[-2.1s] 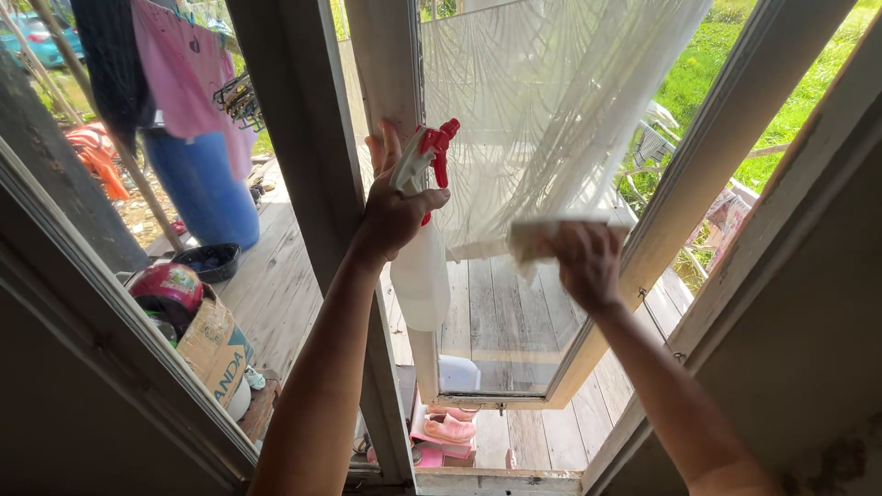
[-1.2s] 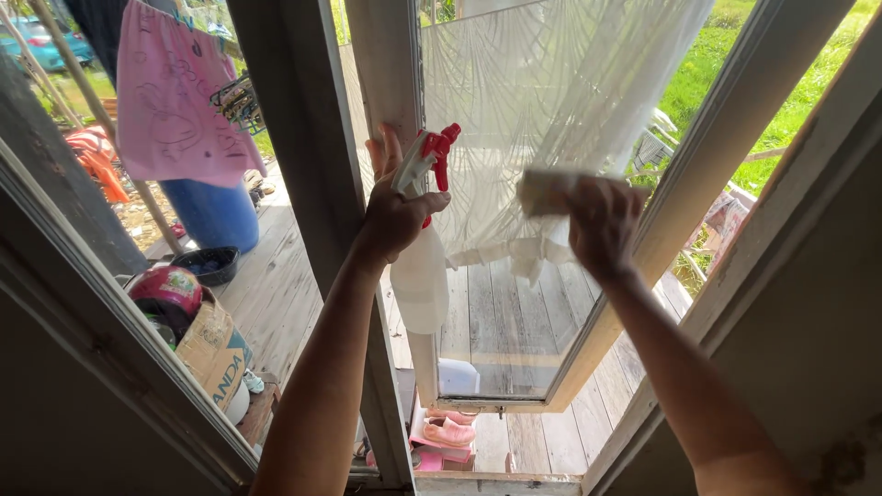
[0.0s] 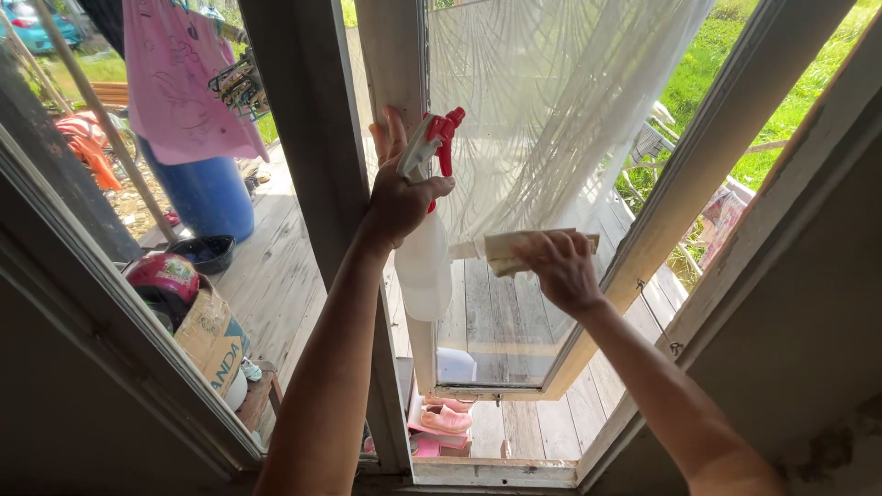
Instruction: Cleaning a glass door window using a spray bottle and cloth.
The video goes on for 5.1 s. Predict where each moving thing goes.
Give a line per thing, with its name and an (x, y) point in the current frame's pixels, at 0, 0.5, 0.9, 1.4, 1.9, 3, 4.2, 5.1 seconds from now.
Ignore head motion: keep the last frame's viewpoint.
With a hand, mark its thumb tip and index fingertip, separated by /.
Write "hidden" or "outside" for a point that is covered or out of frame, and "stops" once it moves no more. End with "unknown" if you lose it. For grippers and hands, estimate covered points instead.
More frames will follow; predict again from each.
folded beige cloth: (531, 251) (536, 31) (510, 234) (528, 36) (495, 261) (532, 226) (623, 85) (574, 223)
left hand: (450, 184)/(436, 124) (449, 184)/(429, 124) (449, 181)/(410, 112) (448, 189)/(420, 123) (445, 186)/(417, 123) (450, 185)/(410, 117) (454, 180)/(427, 116) (458, 181)/(420, 108)
right hand: (534, 252)/(518, 248) (551, 68)/(539, 26) (517, 233)/(497, 226) (546, 63)/(534, 21) (500, 261)/(478, 250) (551, 225)/(540, 215) (645, 108)/(644, 92) (591, 228)/(584, 220)

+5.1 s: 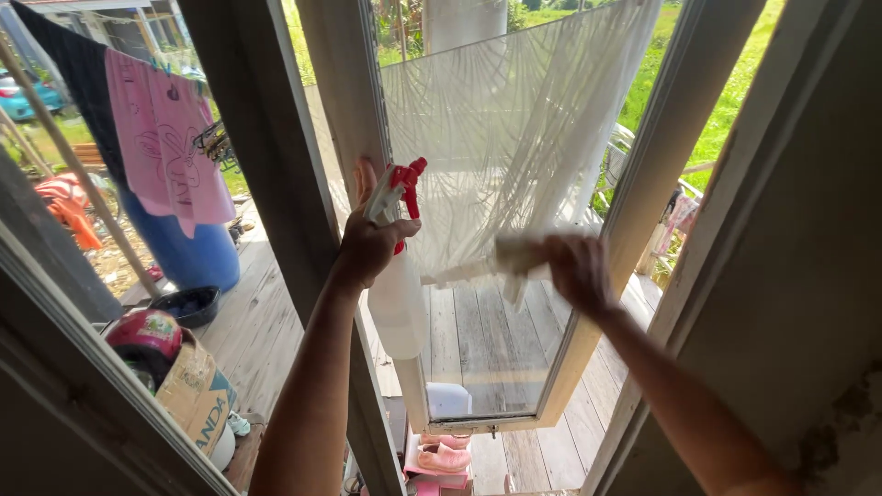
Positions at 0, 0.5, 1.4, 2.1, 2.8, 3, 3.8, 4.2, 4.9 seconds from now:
white spray bottle with red trigger: (395, 270) (399, 277) (421, 253) (397, 244) (397, 248) (397, 247) (399, 251) stops
folded beige cloth: (535, 254) (545, 168) (546, 75) (550, 129) (524, 292) (550, 119) (524, 280) (527, 70) (518, 200)
left hand: (416, 225)/(377, 161) (423, 229)/(382, 165) (445, 212)/(430, 153) (412, 204)/(404, 157) (415, 207)/(412, 170) (415, 208)/(410, 168) (417, 210)/(414, 172) stops
right hand: (551, 257)/(543, 249) (555, 180)/(548, 160) (560, 99)/(550, 62) (564, 149)/(559, 134) (535, 289)/(527, 279) (572, 137)/(558, 122) (535, 284)/(522, 275) (543, 95)/(529, 70) (536, 210)/(530, 201)

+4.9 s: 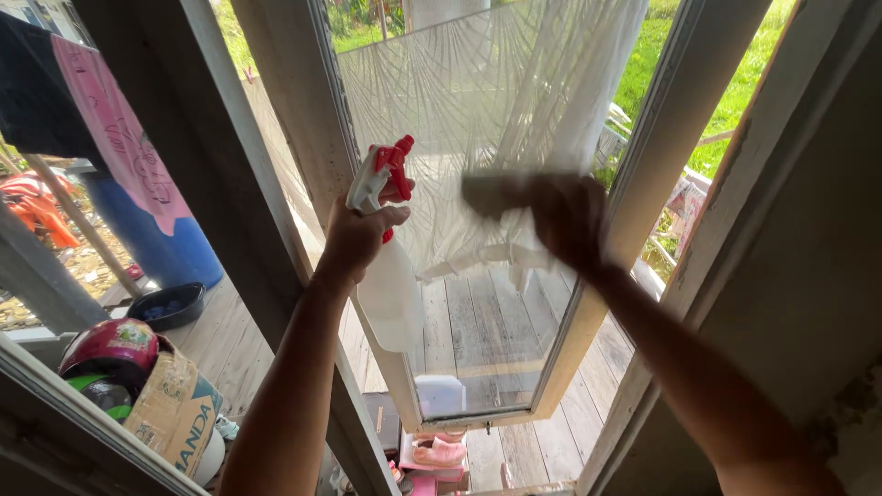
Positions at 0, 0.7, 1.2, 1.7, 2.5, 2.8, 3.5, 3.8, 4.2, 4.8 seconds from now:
white spray bottle with red trigger: (384, 258) (385, 261) (388, 259) (392, 264) (393, 282) (388, 295) (393, 314) (415, 322) (441, 347) (468, 388)
folded beige cloth: (513, 193) (513, 290) (557, 46) (523, 277) (514, 255) (514, 116) (504, 308) (566, 91) (547, 140) (527, 315)
left hand: (404, 212)/(392, 163) (407, 217)/(399, 171) (411, 218)/(398, 165) (414, 218)/(414, 185) (417, 237)/(401, 186) (411, 258)/(396, 211) (413, 277)/(401, 229) (435, 289)/(432, 260) (457, 319)/(455, 290) (479, 370)/(475, 340)
right hand: (533, 203)/(526, 194) (521, 288)/(508, 282) (583, 71)/(567, 39) (541, 268)/(526, 260) (525, 251)/(512, 242) (528, 132)/(525, 120) (513, 304)/(497, 298) (585, 123)/(575, 102) (558, 153)/(550, 131) (531, 316)/(521, 313)

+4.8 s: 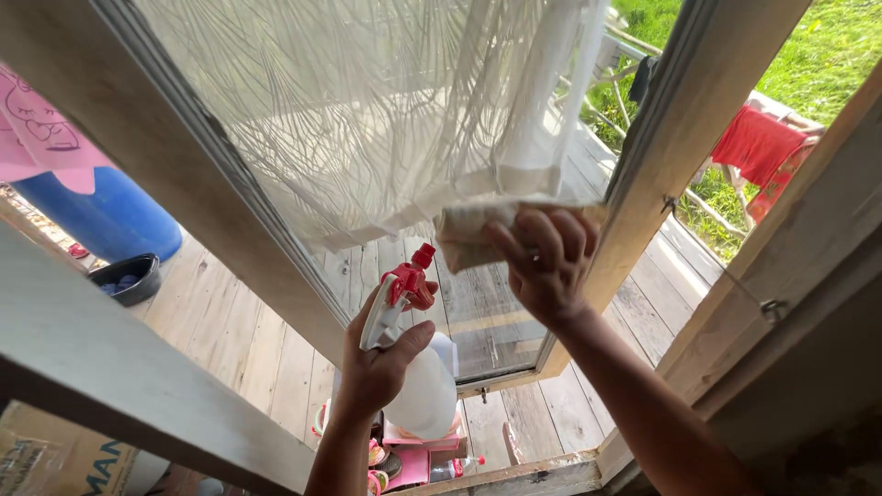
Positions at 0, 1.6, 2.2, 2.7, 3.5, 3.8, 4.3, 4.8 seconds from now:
white spray bottle with red trigger: (412, 358) (359, 381) (376, 427) (385, 448) (385, 439) (400, 449) (383, 406) (381, 385)
folded beige cloth: (499, 231) hidden (437, 345) (481, 411) (469, 226) (487, 342) (504, 383) outside
left hand: (428, 327)/(420, 281) (361, 346)/(346, 307) (381, 399)/(370, 367) (392, 413)/(380, 374) (405, 402)/(398, 348) (415, 414)/(405, 365) (390, 371)/(381, 338) (388, 344)/(380, 304)

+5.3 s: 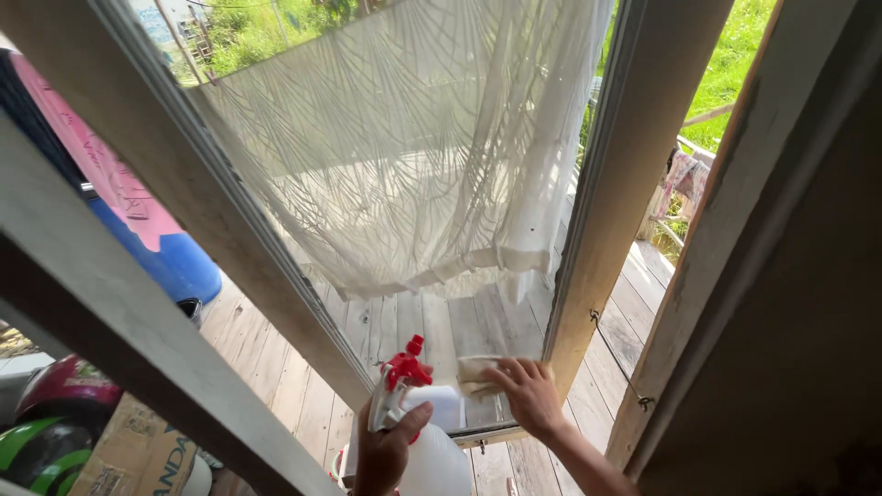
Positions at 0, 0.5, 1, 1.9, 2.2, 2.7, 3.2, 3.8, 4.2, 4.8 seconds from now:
white spray bottle with red trigger: (420, 434) (471, 488) (495, 456) (568, 421) (582, 393) (609, 361) (696, 315) (665, 313) (702, 328) (693, 325)
folded beige cloth: (493, 375) (498, 425) (455, 373) (416, 260) (441, 104) (443, 316) (474, 114) (456, 177) (464, 200) (458, 92)
left hand: (428, 410)/(421, 375) (466, 442)/(467, 401) (503, 409)/(491, 383) (432, 279)/(382, 242) (463, 128)/(466, 73) (462, 318)/(488, 295) (497, 128)/(541, 96) (505, 182)/(505, 159) (489, 207)/(515, 188) (484, 101)/(521, 72)
right hand: (499, 385)/(485, 367) (501, 405)/(481, 402) outside/(491, 422) (542, 390)/(553, 356) (575, 334)/(566, 315) (604, 295)/(581, 288) (709, 233)/(632, 210) (656, 252)/(620, 251) (707, 246)/(631, 230) (698, 247)/(628, 218)

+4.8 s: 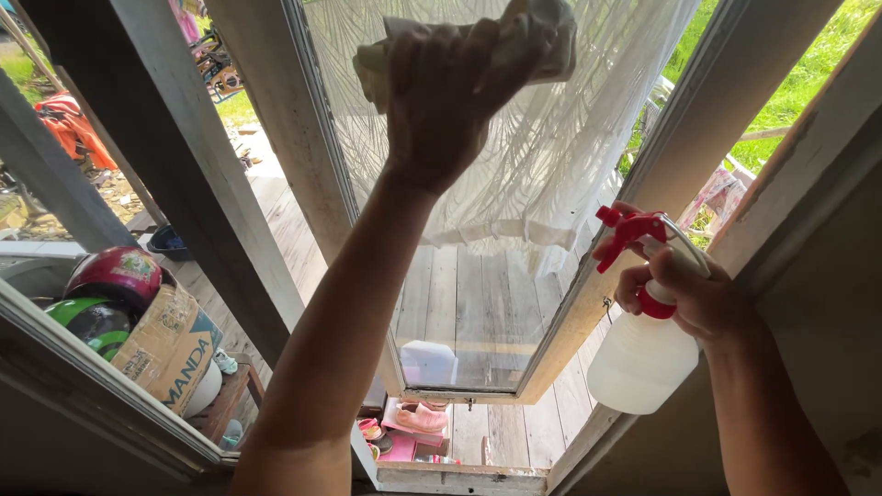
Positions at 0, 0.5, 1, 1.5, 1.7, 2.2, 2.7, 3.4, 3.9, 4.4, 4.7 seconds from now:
folded beige cloth: (466, 55) (455, 270) (470, 70) (464, 267) (449, 116) (463, 240) (498, 49) (488, 202) (519, 192) (449, 113) (446, 159)
left hand: (492, 69)/(527, 45) (477, 276)/(506, 269) (498, 89)/(540, 63) (494, 274)/(513, 266) (496, 130)/(490, 118) (491, 248)/(515, 240) (524, 73)/(567, 46) (537, 212)/(543, 188) (545, 207)/(582, 194) (492, 133)/(506, 121) (483, 173)/(506, 165)
right hand: (662, 248)/(613, 212) (657, 249)/(617, 214) (666, 253)/(614, 211) (664, 248)/(613, 211) (665, 247)/(618, 207) (664, 246)/(620, 208) (644, 249)/(615, 202) (644, 242)/(617, 203) (682, 249)/(629, 203) (679, 253)/(622, 203) (685, 258)/(626, 205)

